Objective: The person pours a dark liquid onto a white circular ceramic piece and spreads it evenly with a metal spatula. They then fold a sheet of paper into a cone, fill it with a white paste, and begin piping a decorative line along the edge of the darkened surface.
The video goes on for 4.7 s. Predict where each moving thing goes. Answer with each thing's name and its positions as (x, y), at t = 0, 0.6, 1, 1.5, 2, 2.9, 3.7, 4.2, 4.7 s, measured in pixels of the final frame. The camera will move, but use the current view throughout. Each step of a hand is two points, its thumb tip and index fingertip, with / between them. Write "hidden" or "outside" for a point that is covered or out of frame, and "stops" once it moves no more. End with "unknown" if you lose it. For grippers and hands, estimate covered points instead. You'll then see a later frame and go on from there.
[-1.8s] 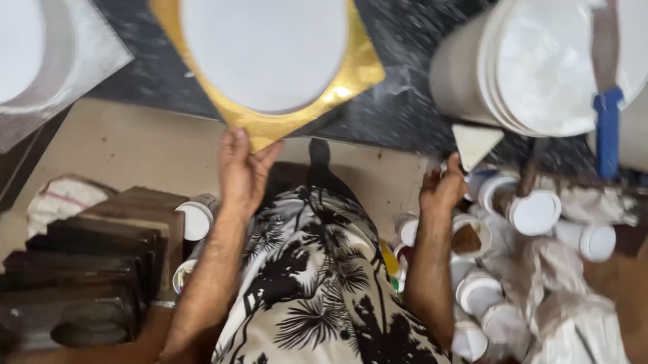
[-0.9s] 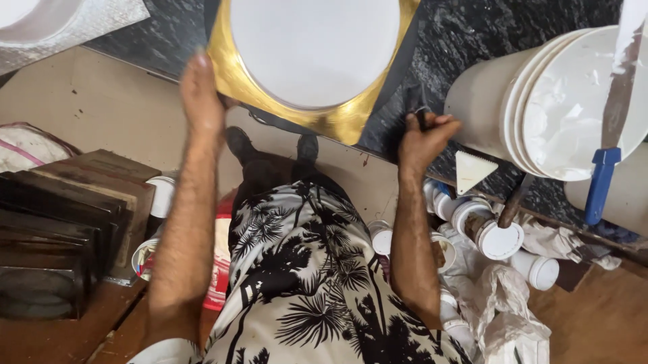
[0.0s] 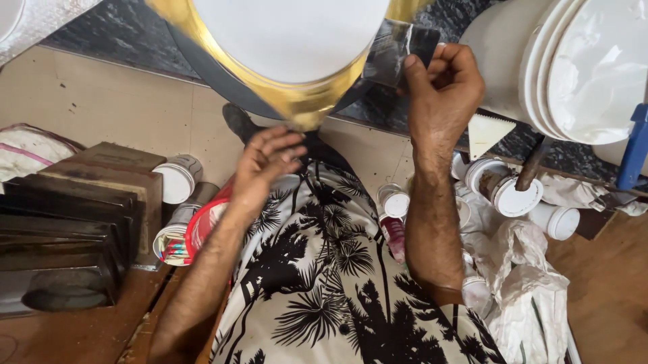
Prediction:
small round frosted cake: (292, 12) (296, 6) outside outside outside stops
square gold cake board: (292, 25) (294, 21) outside outside outside stops
dark round turntable: (278, 40) (293, 27) outside outside (288, 24) stops
clear plastic scraper: (399, 53) (400, 61) (418, 128) (402, 109) (389, 94) (392, 100) stops
blue-handled metal spatula: (638, 136) (638, 136) (638, 136) (638, 136) (638, 136) outside outside (526, 320) (556, 279)
stacked white bucket of cream: (562, 69) (562, 69) (562, 69) (562, 69) (562, 69) (562, 69) (530, 150) (534, 134) (539, 75)
left hand: (286, 158)/(284, 128) (244, 135)/(231, 90) (248, 133)/(236, 87) (246, 126)/(232, 72) (249, 131)/(229, 80) (358, 146)/(360, 122) (616, 196)/(625, 146) (592, 172)/(549, 138) (551, 74)/(506, 85)
right hand: (411, 58)/(424, 55) (413, 64)/(426, 63) (433, 144)/(446, 120) (507, 164)/(510, 129) (390, 110)/(392, 75) (601, 74)/outside (593, 241)/(619, 208) (489, 258)/(495, 229) (490, 278)/(514, 245)

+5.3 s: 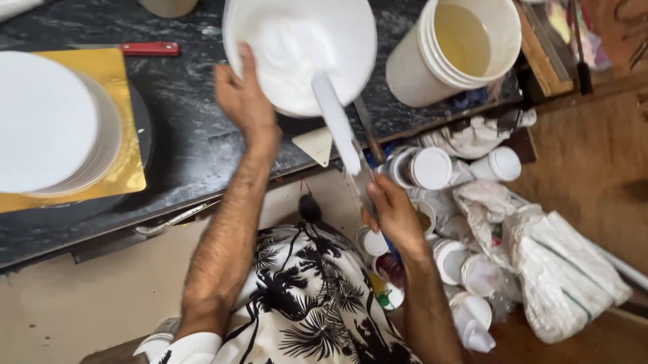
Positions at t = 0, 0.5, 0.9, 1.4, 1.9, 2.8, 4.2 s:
blue-handled metal spatula: (352, 162) (367, 123) (383, 161) (513, 231) (497, 144) (518, 178) hidden
stacked white bucket of cream: (300, 49) (266, 41) (243, 56) stops
blue cloth rag: (471, 99) (471, 99) (471, 99) (506, 86) (483, 153) (474, 85) hidden
left hand: (242, 47)/(242, 81) (216, 21)/(230, 51) (320, 145)/(320, 146) (496, 112)/(507, 78) (487, 173)/(484, 157) (482, 94)/(476, 74) (341, 210)/(338, 190)
right hand: (369, 185)/(360, 179) (365, 172)/(370, 139) (385, 197)/(371, 165) (493, 264)/(487, 255) (470, 185)/(470, 182) (481, 208)/(479, 204) (418, 228)/(420, 225)

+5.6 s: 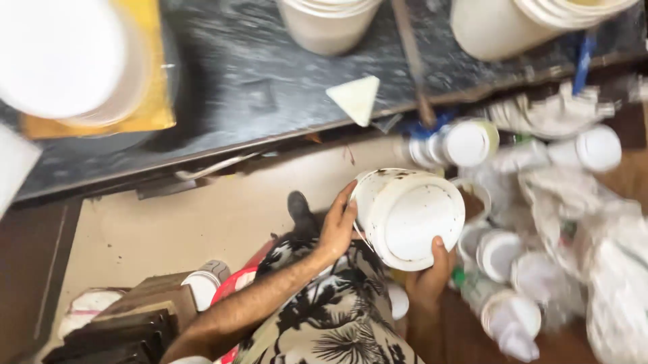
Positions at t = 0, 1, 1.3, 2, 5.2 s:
blue-handled metal spatula: (584, 59) (584, 59) (591, 78) hidden (153, 83)
small white pail of chocolate glaze: (405, 217) (303, 133) (253, 138) (141, 217) hidden
chocolate-stained round lid: (417, 222) (432, 91) (393, 63) stops
left hand: (357, 207)/(355, 183) (280, 181)/(274, 153) (241, 179)/(235, 165) (149, 308)/(112, 293) unknown
right hand: (439, 240)/(441, 218) (465, 114)/(455, 102) (560, 90)/(584, 82) (542, 121)/(584, 98) (237, 145)/(225, 106)

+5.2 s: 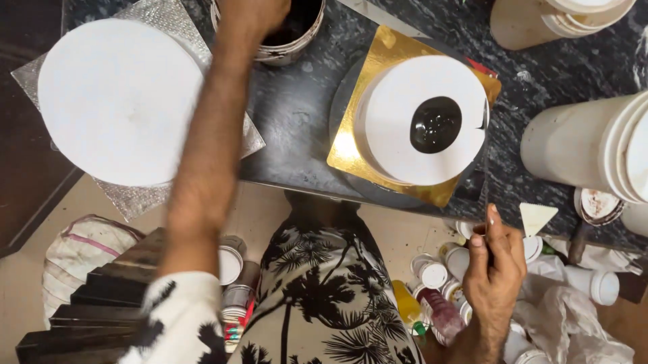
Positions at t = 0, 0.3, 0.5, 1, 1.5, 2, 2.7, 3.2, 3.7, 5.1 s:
small round frosted cake: (423, 119) (423, 119) (423, 119) (385, 124) (388, 138) (381, 119) (377, 110) (379, 100) (387, 106) (379, 104)
square gold cake board: (413, 117) (413, 117) (413, 117) (378, 129) (377, 142) (372, 125) (366, 117) (368, 109) (371, 114) (371, 115)
dark round turntable: (405, 126) (405, 126) (405, 126) (373, 139) (376, 147) (368, 127) (361, 124) (368, 112) (368, 116) (363, 115)
blue-handled metal spatula: (486, 187) (485, 189) (461, 158) (420, 152) (424, 159) (425, 146) (419, 143) (411, 143) stops
right hand: (477, 236)/(492, 208) (473, 230)/(488, 201) (461, 218)/(472, 189) (435, 207)/(438, 179) (434, 203)/(436, 177) (431, 197)/(436, 170) (429, 194)/(433, 167) (421, 198)/(424, 171) stops

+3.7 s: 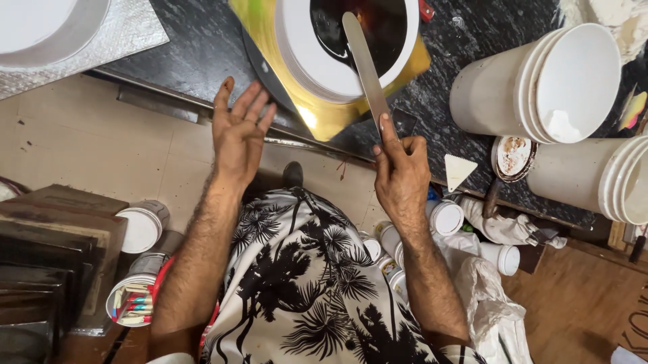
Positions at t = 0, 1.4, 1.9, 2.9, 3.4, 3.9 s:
blue-handled metal spatula: (373, 86) (371, 87) (368, 87) (366, 89) (364, 89) (357, 127)
left hand: (258, 130)/(230, 78) (259, 131)/(227, 81) (287, 152)/(263, 107) (299, 160)/(275, 114) (313, 182)/(301, 131) (279, 133)/(259, 88)
right hand: (376, 149)/(383, 117) (375, 148)/(383, 116) (373, 148)/(381, 116) (370, 150)/(378, 120) (368, 151)/(375, 121) (376, 155)/(360, 122)

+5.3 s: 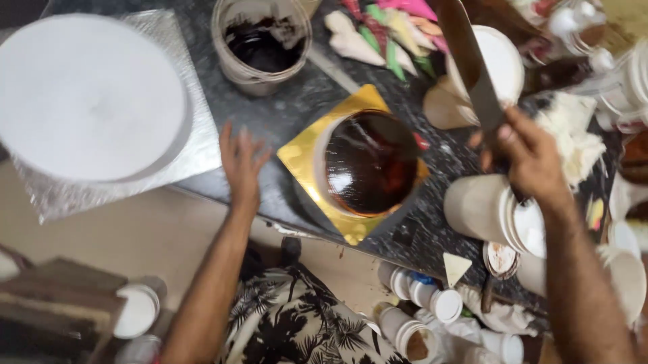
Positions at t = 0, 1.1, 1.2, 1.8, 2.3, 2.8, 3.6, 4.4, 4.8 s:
small round frosted cake: (369, 163) (332, 135) (332, 143) (328, 143) (326, 148) (313, 143) (331, 150) (325, 157) (358, 181)
square gold cake board: (354, 165) (335, 148) (335, 158) (339, 165) (337, 167) (329, 172) (343, 197) stops
dark round turntable: (352, 170) (330, 153) (332, 158) (332, 163) (329, 163) (320, 166) (339, 181) stops
blue-handled metal spatula: (484, 96) (460, 232) (425, 221) (421, 194) (411, 188) (368, 185) (341, 206) (335, 220) (348, 243)
left hand: (247, 141)/(231, 128) (298, 223)/(273, 192) (304, 227)/(296, 202) (248, 174)/(250, 159) (246, 189)/(244, 176) (231, 168)/(240, 160) (223, 183)/(268, 170) (217, 177)/(254, 156) (253, 203)/(279, 181)
right hand: (497, 133)/(490, 107) (435, 280)/(456, 249) (419, 255)/(432, 229) (416, 232)/(428, 209) (410, 226)/(421, 203) (372, 213)/(380, 190) (346, 227)/(354, 204) (337, 245)/(347, 222) (346, 265)/(357, 246)

